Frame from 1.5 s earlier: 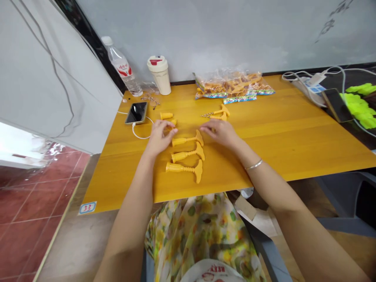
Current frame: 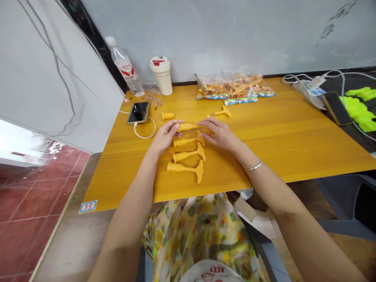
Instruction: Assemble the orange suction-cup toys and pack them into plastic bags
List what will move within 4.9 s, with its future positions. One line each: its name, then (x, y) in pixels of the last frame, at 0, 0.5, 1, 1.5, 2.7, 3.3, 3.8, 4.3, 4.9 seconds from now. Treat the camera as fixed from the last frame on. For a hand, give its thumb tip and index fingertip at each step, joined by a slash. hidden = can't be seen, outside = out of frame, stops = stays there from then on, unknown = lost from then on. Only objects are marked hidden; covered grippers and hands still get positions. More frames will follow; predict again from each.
orange T-handled corkscrew toy: (196, 126) (196, 128) (194, 123) (190, 117) (191, 131) stops
orange T-handled corkscrew toy: (220, 113) (220, 113) (220, 113) (220, 113) (216, 113) (207, 115) (199, 117) stops
orange plastic cap: (183, 127) (183, 128) (180, 124) (176, 120) (181, 134) stops
orange plastic cap: (167, 116) (167, 116) (167, 116) hidden (169, 116) (183, 117) stops
left hand: (181, 125)/(182, 123) (179, 126)/(181, 124) (176, 124)/(177, 118) (172, 121)/(171, 117) (168, 120)/(165, 111) (183, 123)/(182, 115) (185, 123)/(184, 116) stops
right hand: (201, 134)/(195, 124) (203, 127)/(199, 124) (207, 121)/(199, 119) (202, 124)/(198, 135) (218, 115)/(217, 112) (210, 115)/(206, 112) (202, 125)/(201, 114) unknown

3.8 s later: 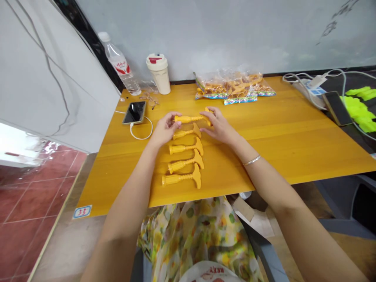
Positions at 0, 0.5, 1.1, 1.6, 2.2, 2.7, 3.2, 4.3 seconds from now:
orange T-handled corkscrew toy: (183, 178) (183, 178) (183, 178) (183, 178) (183, 178) (176, 178) (180, 154) (176, 153)
orange T-handled corkscrew toy: (186, 163) (186, 163) (186, 163) (186, 163) (186, 163) (178, 166) (182, 145) (180, 140)
orange T-handled corkscrew toy: (187, 147) (187, 147) (187, 147) (187, 147) (187, 147) (187, 147) (183, 133) (177, 129)
orange T-handled corkscrew toy: (190, 132) (190, 132) (190, 132) (190, 132) (189, 133) (178, 117) stops
orange T-handled corkscrew toy: (197, 118) (197, 120) (198, 120) (194, 117) (180, 117) (180, 118) (181, 115) (177, 107)
orange plastic cap: (179, 135) (179, 135) (179, 135) (179, 135) (177, 135) (168, 117) stops
orange plastic cap: (182, 119) (183, 120) (183, 119) (180, 117) (170, 118) (170, 117) (171, 115) (167, 109)
left hand: (183, 124)/(182, 117) (186, 124)/(181, 117) (185, 122)/(181, 116) (183, 120)/(178, 115) (169, 121)/(167, 114) (170, 121)/(168, 111) (165, 110)/(168, 110) (155, 107)/(166, 106)

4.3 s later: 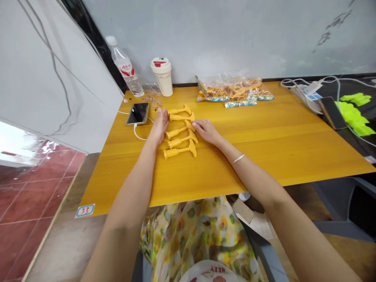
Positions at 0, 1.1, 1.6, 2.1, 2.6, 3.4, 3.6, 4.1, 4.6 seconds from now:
orange T-handled corkscrew toy: (181, 150) (181, 150) (181, 150) (181, 150) (181, 150) (176, 145) (177, 142) (179, 143) (175, 149)
orange T-handled corkscrew toy: (183, 140) (183, 140) (179, 144) (179, 145) (180, 136) (179, 131) (180, 129) (182, 130) (180, 138)
orange T-handled corkscrew toy: (180, 130) (177, 132) (177, 132) (179, 132) (181, 126) (184, 122) stops
left hand: (158, 108)/(169, 108) (157, 107)/(165, 113) (158, 107)/(165, 114) (158, 108)/(165, 113) (167, 110)/(174, 118) (159, 108)/(167, 110) (154, 107)/(164, 108) (154, 107)/(164, 108) (157, 108)/(167, 111)
right hand: (191, 123)/(189, 124) (191, 127)/(189, 123) (181, 142)/(177, 134) (182, 142)/(186, 137) (183, 137)/(187, 130) (180, 146)/(179, 133) (181, 143)/(180, 131) (185, 138)/(187, 126) (197, 120)/(197, 111)

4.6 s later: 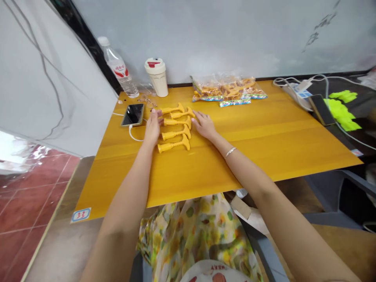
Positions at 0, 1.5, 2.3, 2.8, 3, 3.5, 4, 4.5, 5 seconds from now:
orange T-handled corkscrew toy: (178, 122) (170, 128) (175, 129) stops
clear plastic bag with colorful header: hidden hidden (215, 84) (213, 86) (205, 90) (169, 104) (180, 118) (175, 119) (127, 176)
left hand: (151, 109)/(161, 111) (148, 109)/(158, 114) (141, 105)/(153, 111) (146, 106)/(154, 110) (150, 106)/(158, 110) (160, 114)/(155, 103) (156, 106)/(157, 109) (141, 99)/(136, 107) (77, 159)/(57, 159)
right hand: (191, 120)/(191, 111) (173, 136)/(171, 131) (195, 114)/(196, 103) (199, 100)/(199, 91) (196, 104)/(198, 93) (201, 119)/(206, 100) (206, 113)/(205, 116) (205, 112)/(205, 117) (182, 152)/(173, 146)

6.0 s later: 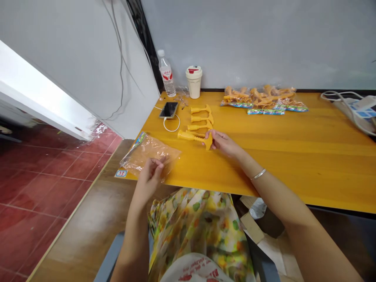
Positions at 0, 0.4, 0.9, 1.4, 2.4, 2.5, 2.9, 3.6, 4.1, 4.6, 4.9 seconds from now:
orange T-handled corkscrew toy: (197, 139) (194, 150) (201, 136) (199, 140) (197, 153) (197, 153) (178, 155) (167, 175) stops
orange T-handled corkscrew toy: (198, 134) (198, 134) (198, 134) (198, 134) (198, 134) (198, 134) (198, 134) (198, 134) (199, 136) (208, 136) (206, 145)
clear plastic bag with colorful header: (150, 156) (131, 163) (162, 148) (150, 147) (157, 163) (157, 164) (176, 155) (177, 169) (174, 172) (170, 169) (172, 165)
left hand: (163, 164)/(159, 166) (173, 152)/(169, 153) (181, 159)/(174, 148) (165, 158)/(163, 161) (177, 152)/(174, 162) (179, 152)/(176, 162) (204, 157)/(203, 163) (194, 159)/(196, 161) (199, 168)/(198, 168) (185, 155)/(185, 158) (192, 155)/(193, 156)
right hand: (212, 130)/(206, 139) (205, 135)/(202, 146) (215, 124)/(210, 134) (213, 126)/(209, 136) (201, 136)/(201, 148) (200, 136)/(200, 149) (195, 154)/(195, 157) (203, 146)/(201, 147) (206, 147)/(203, 145) (218, 122)/(217, 134) (209, 130)/(211, 141)

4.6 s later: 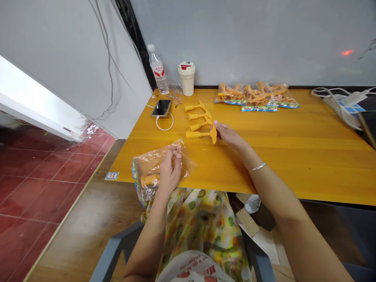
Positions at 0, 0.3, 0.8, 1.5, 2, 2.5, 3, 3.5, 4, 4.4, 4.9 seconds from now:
orange T-handled corkscrew toy: (202, 135) (199, 144) (173, 153) (167, 148) (167, 148) (167, 148) (167, 148) hidden hidden hidden hidden
orange T-handled corkscrew toy: (202, 125) (202, 125) (202, 125) (201, 127) (217, 124) (205, 131) (202, 140) (173, 163) (172, 162) hidden hidden
clear plastic bag with colorful header: (162, 170) (164, 166) (177, 162) (177, 156) (173, 157) (167, 158) (178, 157) (177, 159) (174, 158) (178, 154) (178, 154)
left hand: (179, 155)/(179, 158) (185, 155)/(187, 155) (204, 157)/(206, 160) (194, 156)/(189, 141) (204, 158)/(196, 146) (187, 144)/(189, 133) (200, 146)/(200, 131) (199, 147)/(200, 133) (205, 154)/(207, 140) (191, 150)/(189, 140) (190, 141)/(183, 133)
right hand: (211, 119)/(211, 132) (203, 129)/(205, 139) (190, 152)/(189, 150) (204, 133)/(199, 123) (212, 121)/(215, 113) (208, 120)/(210, 120) (193, 142)/(195, 137) (194, 164)/(184, 158) (194, 163)/(187, 160) (211, 129)/(209, 124) (208, 122)/(207, 120)

